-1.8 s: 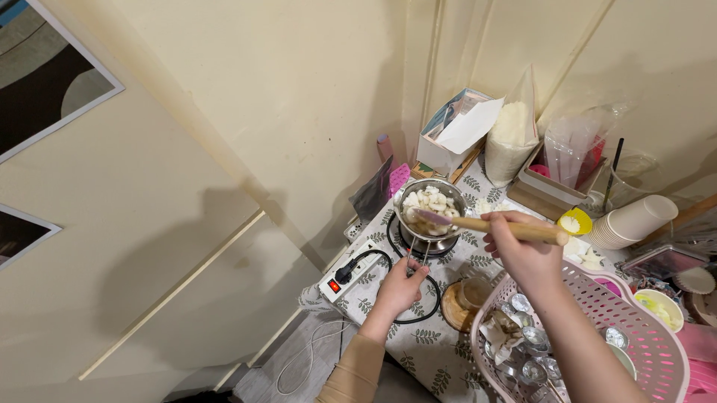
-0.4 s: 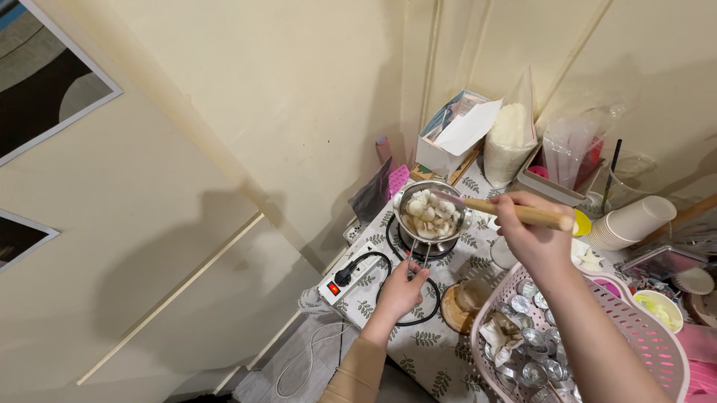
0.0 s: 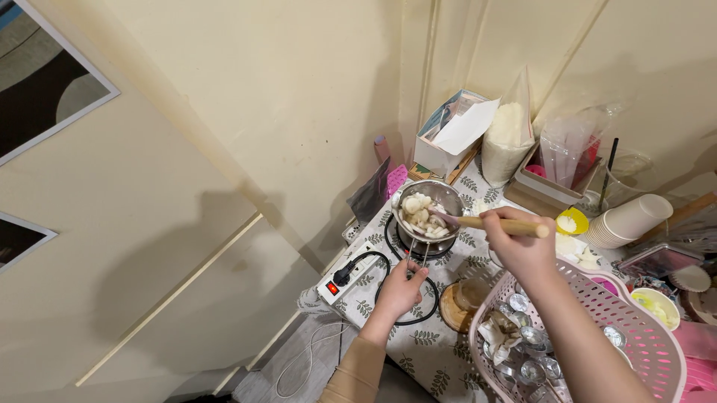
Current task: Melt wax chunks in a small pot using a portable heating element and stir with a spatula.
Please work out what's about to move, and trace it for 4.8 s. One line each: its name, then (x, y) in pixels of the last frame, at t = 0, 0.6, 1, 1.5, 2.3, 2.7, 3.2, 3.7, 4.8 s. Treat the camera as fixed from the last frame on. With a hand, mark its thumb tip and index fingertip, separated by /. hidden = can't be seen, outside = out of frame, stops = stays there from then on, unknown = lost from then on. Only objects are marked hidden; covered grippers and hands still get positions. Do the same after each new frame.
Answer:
pink spatula with wooden handle: (482, 223) (480, 230) (486, 209) (495, 225) (486, 223) (460, 210) (499, 223) (467, 232) (464, 244)
right hand: (487, 215)/(485, 215) (487, 225)/(478, 222) (493, 201)/(486, 202) (501, 218)/(494, 216) (493, 220)/(492, 213) (460, 223)/(458, 213) (508, 219)/(502, 212) (471, 230)/(469, 222) (466, 247)/(463, 246)

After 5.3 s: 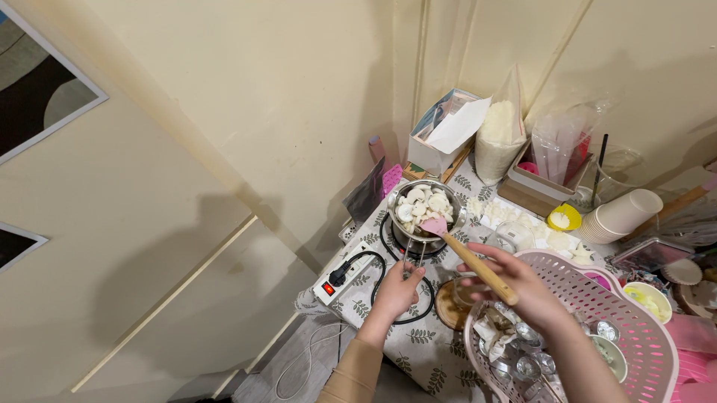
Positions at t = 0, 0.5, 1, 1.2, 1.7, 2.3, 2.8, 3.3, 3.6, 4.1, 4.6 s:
pink spatula with wooden handle: (466, 257) (463, 258) (469, 265) (470, 263) (458, 255) (486, 232) (479, 239) (484, 235) (466, 230) (471, 233) (455, 237)
right hand: (481, 272)/(467, 247) (475, 265)/(474, 265) (476, 294)/(472, 266) (479, 291)/(472, 261) (495, 305)/(473, 258) (507, 252)/(493, 239) (512, 270)/(493, 242) (541, 253)/(494, 235) (517, 257)/(476, 229) (526, 253)/(484, 234) (498, 260)/(466, 238)

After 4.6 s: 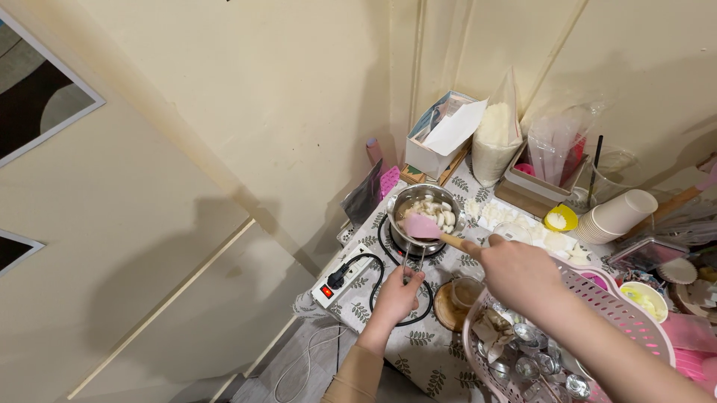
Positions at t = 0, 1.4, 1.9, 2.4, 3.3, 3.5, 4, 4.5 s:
pink spatula with wooden handle: (454, 241) (447, 239) (466, 228) (455, 242) (470, 236) (453, 244) (458, 246) (462, 250)
right hand: (496, 263)/(464, 241) (486, 269)/(457, 241) (504, 260)/(481, 233) (498, 272)/(470, 247) (505, 270)/(485, 240) (468, 289)/(468, 251) (503, 280)/(478, 250) (518, 285)/(476, 260)

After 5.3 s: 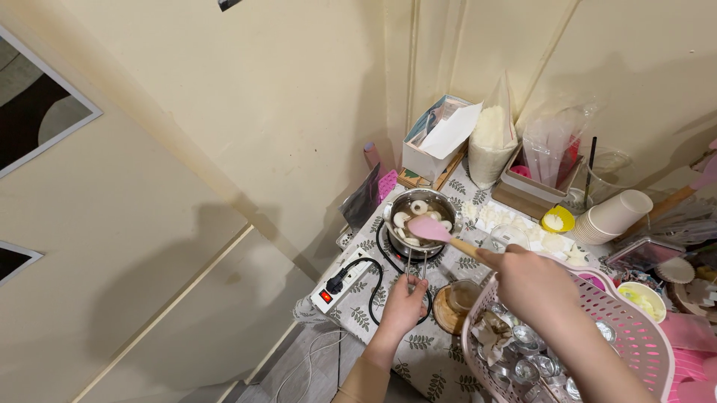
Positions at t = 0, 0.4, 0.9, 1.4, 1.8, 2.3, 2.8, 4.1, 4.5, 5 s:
pink spatula with wooden handle: (462, 246) (451, 247) (450, 254) (469, 246) (457, 250) (455, 257) (451, 257) (470, 241) (455, 238) (467, 238)
left hand: (425, 281)/(421, 287) (426, 281)/(421, 288) (423, 281)/(419, 286) (425, 280)/(420, 287) (424, 281)/(419, 286) (424, 281)/(419, 287) (424, 281)/(419, 288) (401, 262)/(421, 279) stops
right hand: (513, 276)/(476, 254) (487, 278)/(462, 254) (480, 286)/(469, 259) (496, 284)/(491, 257) (487, 286)/(480, 259) (494, 296)/(483, 269) (486, 291)/(472, 266) (532, 245)/(511, 236) (493, 251)/(475, 245) (514, 249)/(497, 243)

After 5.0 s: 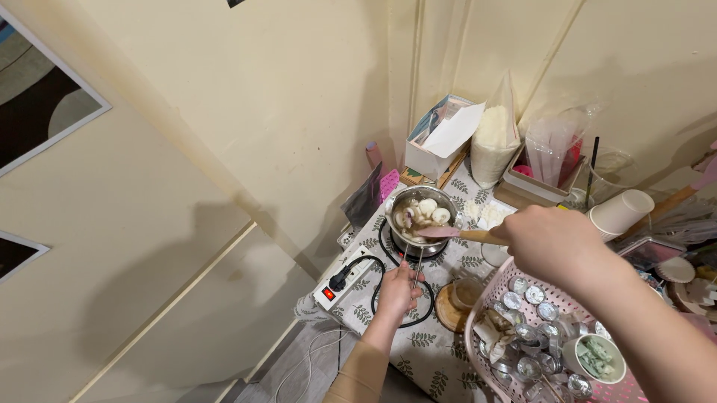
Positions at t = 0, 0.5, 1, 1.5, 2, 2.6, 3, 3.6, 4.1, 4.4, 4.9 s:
pink spatula with wooden handle: (470, 235) (458, 237) (472, 244) (459, 230) (467, 239) (468, 253) (461, 244) (466, 233) (457, 254) (467, 253) (461, 242)
small steel pot with wire handle: (423, 217) (426, 217) (427, 218) (433, 216) (438, 221) stops
left hand: (403, 260)/(416, 277) (406, 261)/(418, 274) (406, 259)/(419, 276) (403, 256)/(412, 273) (400, 255)/(405, 275) (414, 273)/(398, 255) (412, 265)/(400, 249) stops
right hand: (517, 246)/(499, 240) (485, 261)/(469, 232) (498, 243)/(489, 237) (475, 232)/(472, 228) (485, 243)/(485, 240) (498, 257)/(491, 251) (478, 251)/(474, 245) (487, 219)/(484, 220) (478, 258)/(474, 258) (490, 262)/(487, 259) (480, 248)/(477, 245)

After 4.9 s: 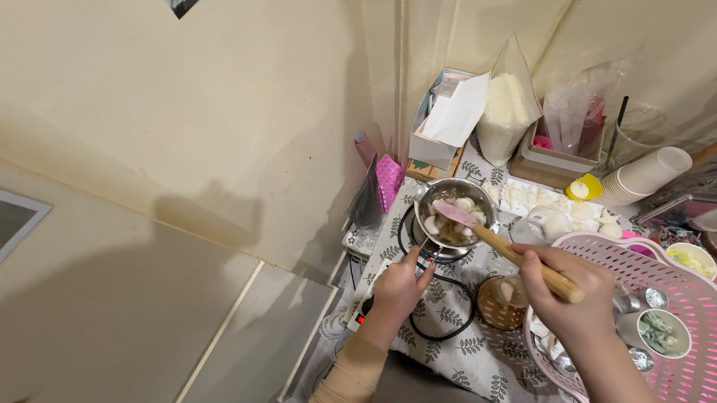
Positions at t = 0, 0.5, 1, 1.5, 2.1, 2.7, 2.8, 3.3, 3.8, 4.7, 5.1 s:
pink spatula with wooden handle: (501, 246) (495, 255) (482, 252) (500, 255) (489, 245) (502, 248) (497, 243) (511, 222) (519, 250) (514, 239) (497, 238)
right hand: (527, 251)/(520, 247) (517, 263)/(512, 258) (501, 258)/(499, 256) (522, 256)/(517, 254) (497, 243)/(504, 246) (524, 235)/(522, 239) (517, 238)/(513, 238) (539, 221)/(532, 217) (556, 247)/(546, 240) (537, 242)/(533, 239) (518, 240)/(514, 237)

